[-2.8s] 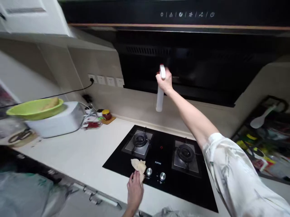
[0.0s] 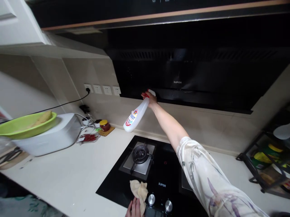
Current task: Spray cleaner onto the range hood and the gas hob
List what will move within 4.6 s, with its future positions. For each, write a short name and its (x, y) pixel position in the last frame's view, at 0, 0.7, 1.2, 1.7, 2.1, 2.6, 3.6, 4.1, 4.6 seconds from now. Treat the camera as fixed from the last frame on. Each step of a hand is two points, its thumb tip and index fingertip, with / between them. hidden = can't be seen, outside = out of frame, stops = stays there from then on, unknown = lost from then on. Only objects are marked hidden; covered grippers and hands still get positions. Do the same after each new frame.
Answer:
white spray bottle with red trigger: (138, 113) (174, 114) (237, 156) outside outside outside outside outside outside
beige cleaning cloth: (139, 192) (139, 192) (139, 192) (139, 192) (139, 192) (139, 192) (127, 193) (138, 184) (130, 203)
right hand: (145, 91)/(146, 91) (186, 97)/(188, 96) (240, 133)/(242, 131) unknown

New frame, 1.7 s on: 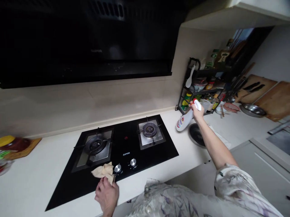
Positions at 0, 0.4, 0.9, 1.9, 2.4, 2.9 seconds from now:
white spray bottle with red trigger: (190, 108) (211, 108) (183, 142) (166, 151) (171, 149) (182, 154)
beige cleaning cloth: (104, 172) (104, 172) (104, 172) (88, 183) (96, 170) (95, 187)
left hand: (112, 180)/(106, 177) (112, 179)/(105, 177) (111, 181)/(106, 176) (89, 178)/(89, 177) (91, 165)/(89, 167) (91, 186)/(86, 186)

